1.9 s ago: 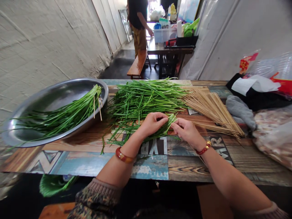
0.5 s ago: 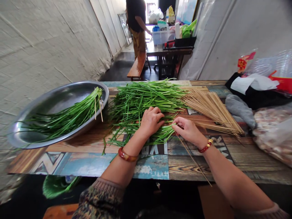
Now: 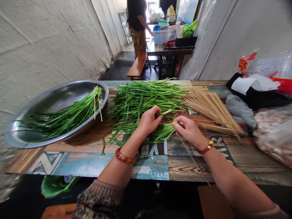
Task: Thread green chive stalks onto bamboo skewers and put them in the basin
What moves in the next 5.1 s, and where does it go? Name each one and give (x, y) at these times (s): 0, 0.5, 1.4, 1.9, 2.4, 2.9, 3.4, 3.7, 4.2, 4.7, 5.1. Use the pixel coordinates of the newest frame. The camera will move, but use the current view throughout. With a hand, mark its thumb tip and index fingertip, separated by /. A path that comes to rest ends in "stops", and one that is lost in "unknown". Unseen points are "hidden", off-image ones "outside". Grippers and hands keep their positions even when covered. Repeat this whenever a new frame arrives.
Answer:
bamboo skewer threaded with green chives: (165, 130) (164, 130) (164, 128) (164, 128) (164, 129) (165, 128) (164, 128) (164, 128) (164, 129) (162, 125) (162, 127)
chive stalk with thick pale end: (162, 114) (165, 115) (166, 115) (166, 115) (166, 115) (167, 116) (166, 117) (166, 117) (169, 119) hidden hidden
left hand: (161, 117)/(162, 115) (167, 117)/(167, 118) (167, 117)/(167, 117) (167, 117)/(167, 118) (168, 117)/(167, 118) (169, 118)/(168, 119) (168, 118)/(166, 122) (169, 119)/(166, 122) (170, 121)/(168, 124) (168, 119)/(168, 119) (167, 120)/(164, 124)
right hand: (173, 124)/(173, 126) (171, 123)/(170, 122) (173, 123)/(170, 122) (173, 122)/(170, 122) (173, 122)/(170, 121) (172, 122)/(170, 122) (172, 123)/(173, 114) (171, 123)/(172, 114) (171, 122)/(172, 113) (171, 123)/(171, 127) (171, 125)/(173, 130)

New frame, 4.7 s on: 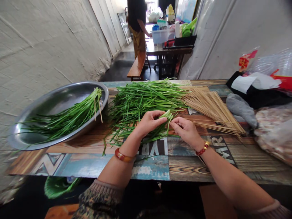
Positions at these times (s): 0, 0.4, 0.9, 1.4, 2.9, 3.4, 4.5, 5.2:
bamboo skewer threaded with green chives: (162, 125) (162, 127) (162, 124) (166, 125) (173, 118) (175, 120) (170, 147) (165, 142)
left hand: (168, 119)/(168, 119) (167, 120)/(164, 124) (170, 126)/(166, 130) (172, 127)/(167, 129) (180, 130)/(174, 121) (186, 134)/(179, 124) (165, 134)/(163, 129) (153, 117)/(156, 116)
right hand: (171, 124)/(171, 127) (172, 125)/(173, 131) (171, 122)/(171, 122) (173, 120)/(173, 123) (182, 116)/(181, 121) (187, 115)/(183, 120) (176, 136)/(175, 134) (174, 129)/(174, 129)

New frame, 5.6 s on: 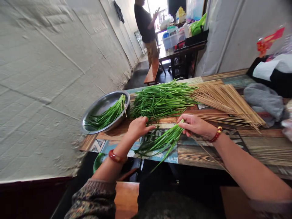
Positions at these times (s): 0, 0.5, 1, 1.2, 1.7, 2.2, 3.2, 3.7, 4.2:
bamboo skewer threaded with green chives: (169, 136) (172, 133) (172, 136) (172, 135) (172, 132) (170, 131) (173, 122) stops
left hand: (155, 127)/(148, 123) (145, 116)/(145, 115) (154, 132)/(155, 132) (155, 125)/(155, 127) (157, 110)/(160, 109) (161, 126)/(161, 132) (172, 111)/(173, 109) (175, 109)/(175, 110) (176, 109)/(175, 110)
right hand: (178, 125)/(179, 125) (179, 123)/(180, 124) (177, 127)/(179, 126) (177, 126)/(179, 126) (178, 126)/(179, 125) (177, 124)/(179, 124) (179, 115)/(180, 116) (180, 115)/(179, 115) (180, 115)/(177, 111)

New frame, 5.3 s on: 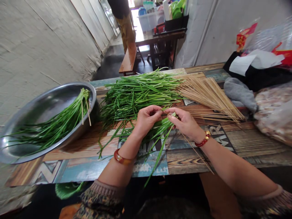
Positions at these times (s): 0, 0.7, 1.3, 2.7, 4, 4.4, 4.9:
left hand: (164, 112)/(163, 112) (163, 113)/(163, 113) (166, 116)/(166, 117) (162, 113)/(163, 114) (160, 113)/(162, 114) (161, 114)/(163, 115) (164, 116)/(167, 118)
right hand: (168, 117)/(163, 113) (168, 117)/(165, 105) (168, 117)/(167, 112) (167, 118)/(167, 112) (167, 119)/(164, 108) (167, 118)/(164, 109) (167, 118)/(166, 112)

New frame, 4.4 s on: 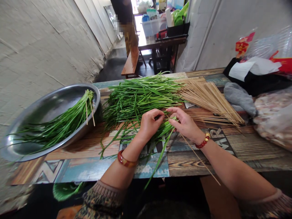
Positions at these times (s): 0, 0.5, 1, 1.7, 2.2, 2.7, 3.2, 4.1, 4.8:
bamboo skewer threaded with green chives: (166, 128) (166, 127) (165, 126) (165, 135) (164, 133) (165, 126) stops
thin green chive stalk: hidden hidden hidden hidden (157, 116) (163, 112) (164, 114) stops
right hand: (169, 121)/(166, 111) (168, 120)/(168, 115) (168, 120)/(168, 114) (170, 129)/(171, 126) (170, 126)/(171, 124) (171, 118)/(170, 117) (170, 119)/(169, 117) (170, 119)/(166, 116) (170, 119)/(167, 117)

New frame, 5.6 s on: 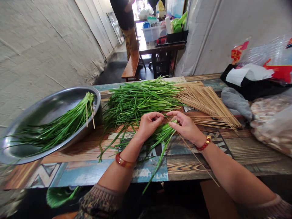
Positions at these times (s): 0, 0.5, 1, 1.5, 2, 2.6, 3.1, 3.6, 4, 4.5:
left hand: (165, 118)/(165, 118) (165, 119)/(165, 119) (167, 120)/(167, 122) (158, 116)/(161, 113) (157, 117)/(158, 119) (155, 114)/(156, 114) (156, 115)/(159, 112) (159, 115)/(161, 117) stops
right hand: (169, 123)/(167, 116) (169, 123)/(167, 116) (169, 122)/(168, 119) (169, 124)/(169, 119) (169, 124)/(168, 120) (169, 124)/(168, 120) (169, 123)/(167, 119) (169, 123)/(168, 108) (169, 123)/(165, 118) (169, 122)/(166, 117)

